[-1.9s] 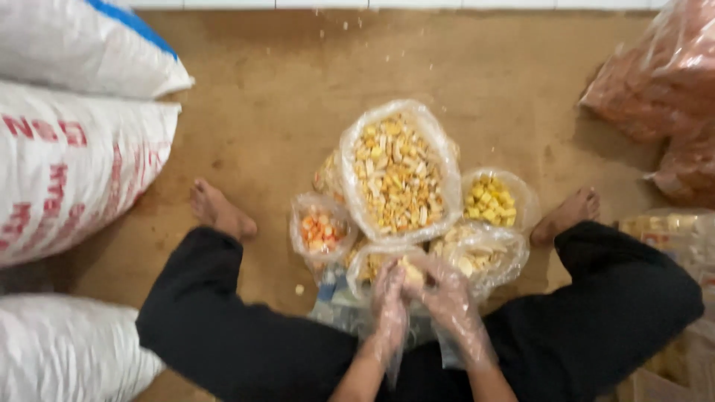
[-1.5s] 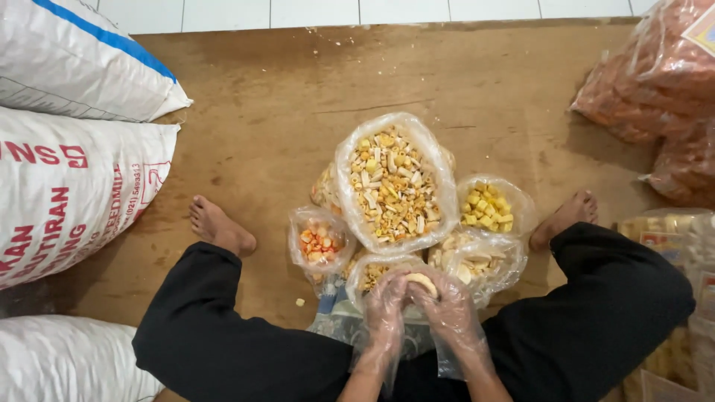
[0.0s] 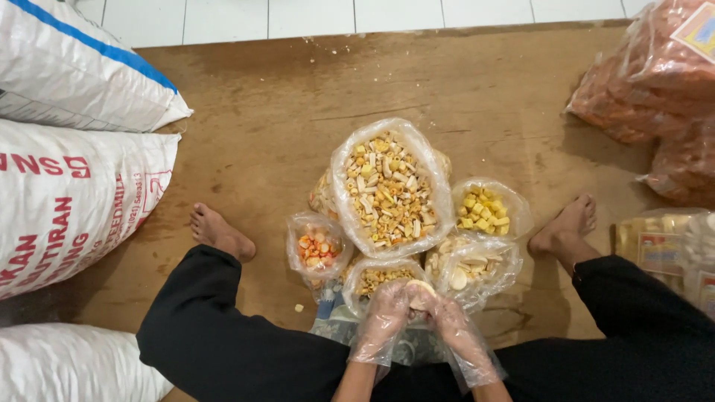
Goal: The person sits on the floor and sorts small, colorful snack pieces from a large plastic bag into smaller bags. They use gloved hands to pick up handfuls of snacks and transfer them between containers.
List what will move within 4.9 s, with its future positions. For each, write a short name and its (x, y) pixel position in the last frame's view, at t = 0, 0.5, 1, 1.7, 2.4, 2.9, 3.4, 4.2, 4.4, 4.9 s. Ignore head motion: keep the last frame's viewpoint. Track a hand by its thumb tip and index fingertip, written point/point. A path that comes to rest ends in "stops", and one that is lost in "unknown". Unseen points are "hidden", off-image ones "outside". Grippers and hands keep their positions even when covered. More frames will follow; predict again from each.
left hand: (413, 284)/(419, 294) (425, 281)/(429, 275) (414, 288)/(413, 278) (413, 301)/(417, 295) (408, 286)/(398, 273) (394, 285)/(399, 272) (400, 287)/(408, 282) (390, 277)/(390, 274) (403, 276)/(410, 278) (399, 269)/(398, 266)
right hand: (423, 294)/(426, 319) (433, 286)/(428, 271) (420, 293)/(407, 301) (429, 294)/(411, 297) (456, 278)/(466, 276) (409, 279)/(427, 265) (404, 295)/(400, 279) (394, 287)/(388, 303) (385, 286)/(378, 294) (386, 268)/(386, 272)

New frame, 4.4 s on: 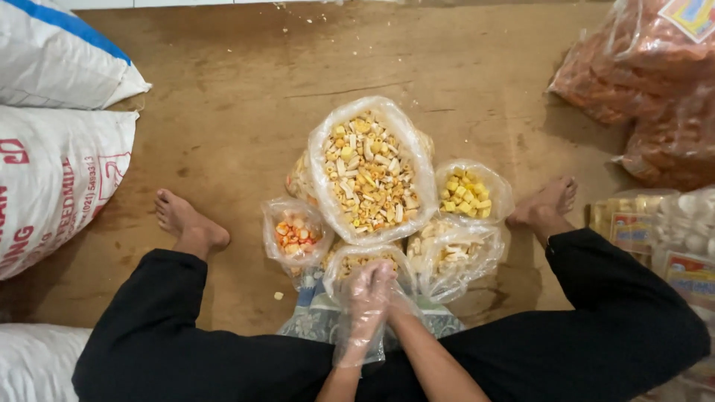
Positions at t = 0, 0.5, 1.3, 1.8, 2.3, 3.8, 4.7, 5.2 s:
left hand: (385, 264)/(392, 265) (380, 256)/(380, 253) (384, 265)/(361, 244) (387, 258)/(387, 252) (365, 237)/(362, 234) (362, 226)/(369, 228) (365, 235)/(372, 237) (366, 240)/(373, 242)
right hand: (366, 271)/(359, 278) (366, 251)/(367, 255) (384, 243)/(380, 234) (343, 177)/(330, 157) (339, 202)/(344, 179) (360, 261)/(367, 231) (357, 267)/(364, 259) (360, 273)/(375, 273)

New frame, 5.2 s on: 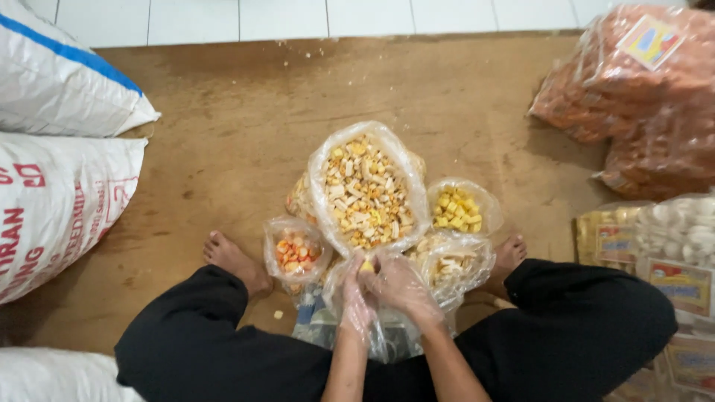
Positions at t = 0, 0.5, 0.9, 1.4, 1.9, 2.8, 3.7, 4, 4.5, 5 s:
yellow snack piece: (366, 266) (370, 257) (373, 254) (450, 210) hidden hidden hidden hidden hidden hidden
handful of pale snack pieces: hidden (367, 281) (368, 279) (375, 272) (375, 274) hidden (373, 273) (380, 276) (381, 273) (382, 268)
left hand: (364, 248)/(372, 251) (360, 251)/(361, 250) (360, 250)/(360, 249) (374, 250)/(366, 249) (378, 254)/(370, 251) (352, 241)/(353, 247) (365, 251)/(365, 243) (378, 252)/(377, 243) stops
right hand: (359, 277)/(374, 279) (361, 274)/(366, 266) (365, 272)/(367, 267) (457, 214)/(455, 209) (405, 231)/(404, 220) (353, 272)/(343, 261) (367, 261)/(364, 249) (446, 273)/(440, 264) (437, 283)/(439, 284) (392, 284)/(389, 274)

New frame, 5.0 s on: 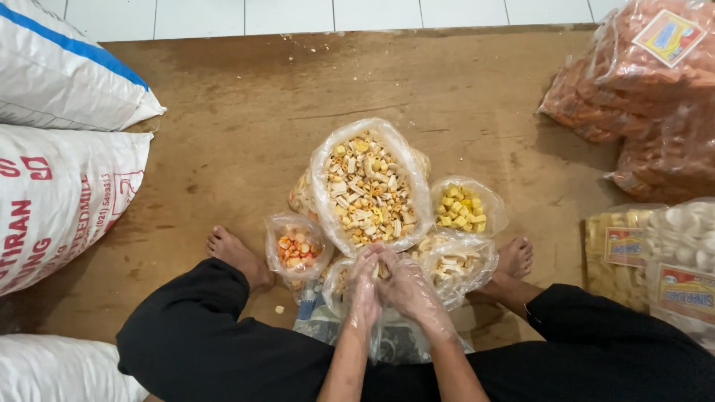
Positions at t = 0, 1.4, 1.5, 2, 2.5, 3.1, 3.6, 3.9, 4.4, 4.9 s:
left hand: (377, 254)/(379, 242) (380, 258)/(380, 251) (381, 258)/(381, 251) (381, 259)/(382, 251) (379, 257)/(380, 251) (375, 255)/(376, 253) stops
right hand: (391, 287)/(388, 277) (388, 294)/(382, 269) (388, 296)/(383, 274) (388, 298)/(384, 276) (389, 275)/(383, 273) (417, 283)/(412, 279) (438, 284)/(434, 285) (429, 285)/(428, 284) (371, 296)/(377, 288) (388, 274)/(387, 266)

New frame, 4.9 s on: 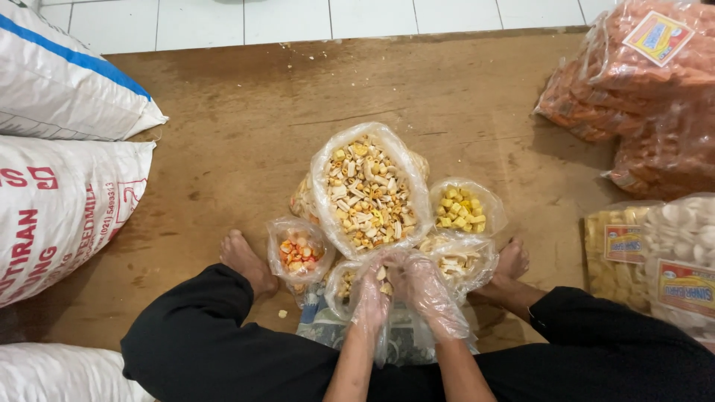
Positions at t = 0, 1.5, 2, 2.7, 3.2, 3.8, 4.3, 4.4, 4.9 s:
handful of pale snack pieces: (383, 280) (366, 274) (369, 286) (373, 287) hidden hidden hidden hidden hidden
left hand: (381, 261)/(380, 260) (361, 257)/(371, 246) (371, 265)/(373, 250) (372, 268)/(374, 255) (373, 272)/(370, 253) (353, 266)/(341, 272) (365, 265)/(354, 269) (366, 261)/(355, 266) (372, 245)/(367, 245)
right hand: (390, 277)/(388, 269) (364, 290)/(361, 264) (374, 278)/(373, 265) (375, 293)/(375, 272) (429, 274)/(430, 263) (417, 251)/(426, 260) (390, 257)/(391, 268) (404, 262)/(398, 274) (368, 228)/(373, 223)

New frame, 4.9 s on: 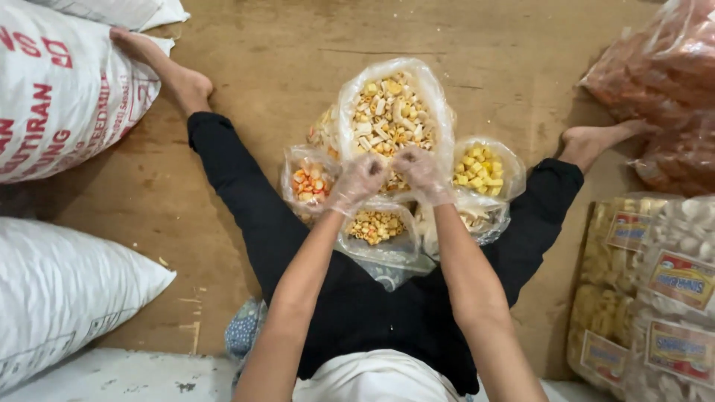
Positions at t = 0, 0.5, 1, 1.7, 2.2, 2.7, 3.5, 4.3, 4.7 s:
small pale cracker piece: hidden hidden hidden (385, 172) (405, 177) hidden hidden hidden (384, 204)
left hand: (391, 178)/(385, 177) (384, 188)/(387, 179) (385, 175)/(381, 186) (364, 172)/(369, 171) (369, 169)/(365, 168) (375, 178)/(370, 166) (382, 208)/(387, 198) (387, 205)/(388, 196) (385, 204)/(384, 212)
right hand: (388, 163)/(393, 159) (381, 185)/(385, 171) (382, 180)/(389, 171) (385, 185)/(389, 176) (405, 183)/(408, 169) (462, 217)/(454, 207) (381, 199)/(380, 214) (385, 208)/(380, 216) (378, 210)/(375, 223)

